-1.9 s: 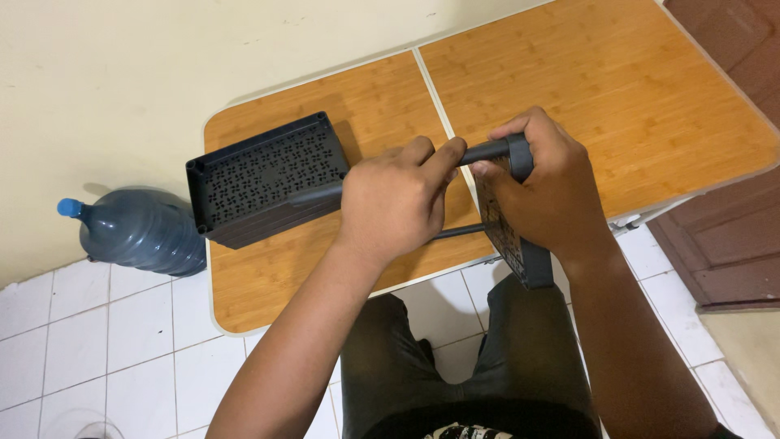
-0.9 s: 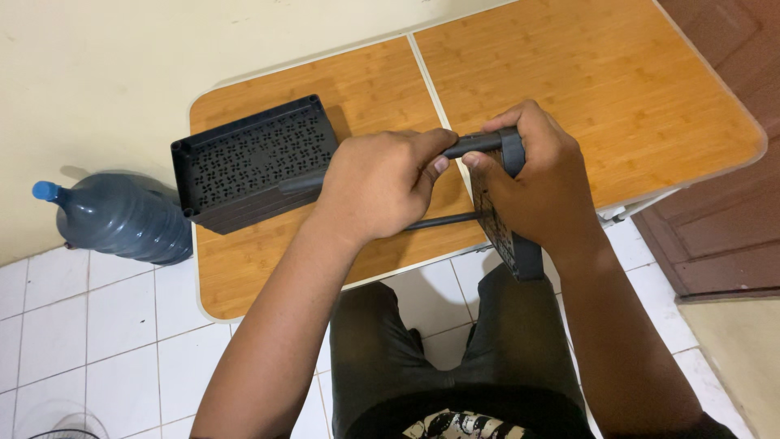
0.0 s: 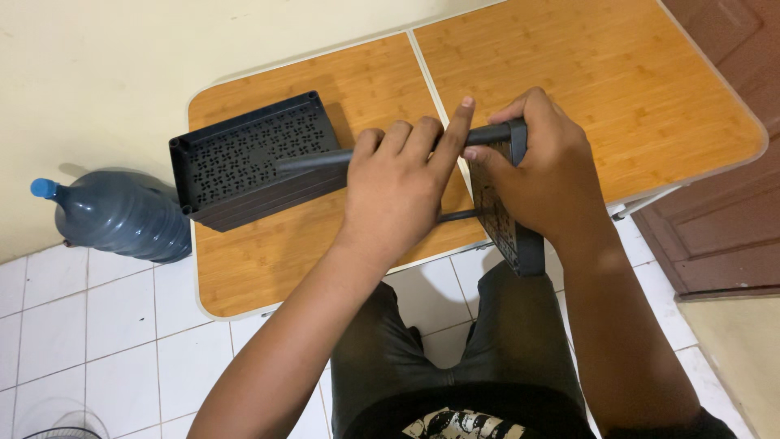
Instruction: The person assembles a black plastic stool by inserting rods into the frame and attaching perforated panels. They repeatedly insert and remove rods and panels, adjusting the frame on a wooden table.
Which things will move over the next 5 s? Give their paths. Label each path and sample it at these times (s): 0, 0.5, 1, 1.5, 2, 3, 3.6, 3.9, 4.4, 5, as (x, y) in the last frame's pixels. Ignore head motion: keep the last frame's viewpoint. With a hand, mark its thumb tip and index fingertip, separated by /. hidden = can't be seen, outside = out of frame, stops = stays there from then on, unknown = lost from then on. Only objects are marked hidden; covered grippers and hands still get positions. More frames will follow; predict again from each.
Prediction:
black plastic rod: (394, 149) (390, 163) (390, 164) (392, 163) (395, 160) (394, 167) (394, 175) (397, 170) (401, 160) (393, 170)
left hand: (429, 162)/(467, 99) (439, 157)/(434, 152) (440, 161)/(440, 154) (445, 164)/(434, 151) (443, 163)/(456, 130) (449, 164)/(453, 147) (445, 170)/(448, 166) (451, 169)/(457, 149) (451, 168)/(464, 132) (432, 169)/(442, 157)
right hand: (466, 150)/(503, 119) (456, 161)/(493, 130) (462, 165)/(495, 131) (483, 148)/(495, 127) (488, 147)/(501, 126) (482, 157)/(500, 133) (483, 156)/(496, 139) (488, 152)/(500, 135) (493, 144)/(508, 127) (488, 151)/(499, 133)

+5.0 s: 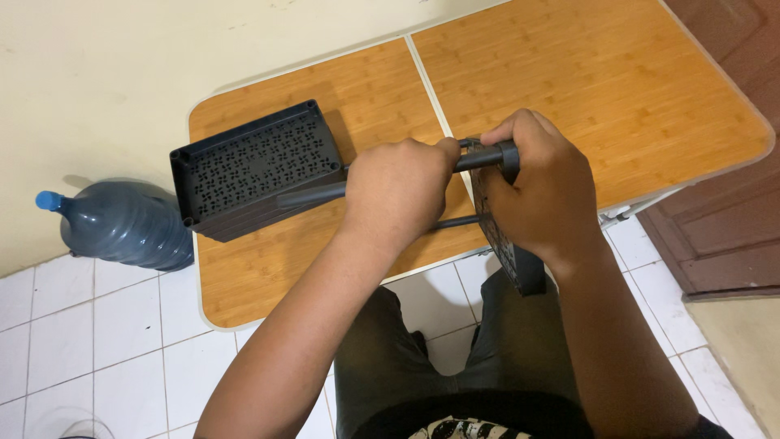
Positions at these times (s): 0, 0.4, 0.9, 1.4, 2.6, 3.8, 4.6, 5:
black plastic rod: (390, 178) (390, 179) (391, 194) (395, 179) (395, 170) (400, 162) (397, 175) (395, 181)
left hand: (429, 176)/(439, 165) (434, 179)/(446, 173) (429, 206)/(431, 197) (448, 174)/(443, 160) (443, 170)/(459, 150) (428, 170)/(447, 114) (410, 173)/(412, 170) (425, 184)/(422, 179)
right hand: (484, 158)/(494, 141) (467, 180)/(492, 148) (452, 200)/(490, 157) (472, 179)/(501, 147) (459, 180)/(502, 144) (497, 147)/(512, 134) (494, 150)/(499, 134) (489, 154)/(495, 139)

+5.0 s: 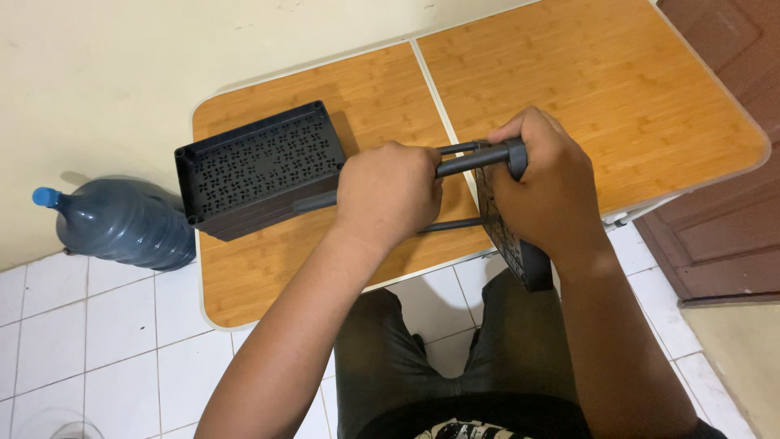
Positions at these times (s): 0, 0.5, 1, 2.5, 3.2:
black plastic rod: (401, 178) (412, 167) (415, 167) (406, 179) (412, 176)
left hand: (430, 181)/(427, 177) (466, 172)/(455, 144) (467, 168)/(460, 155) (458, 192)/(459, 141) (466, 182)/(453, 170)
right hand: (495, 152)/(502, 137) (505, 148)/(517, 132) (511, 148)/(521, 135) (503, 163)/(514, 150) (517, 176)/(526, 151)

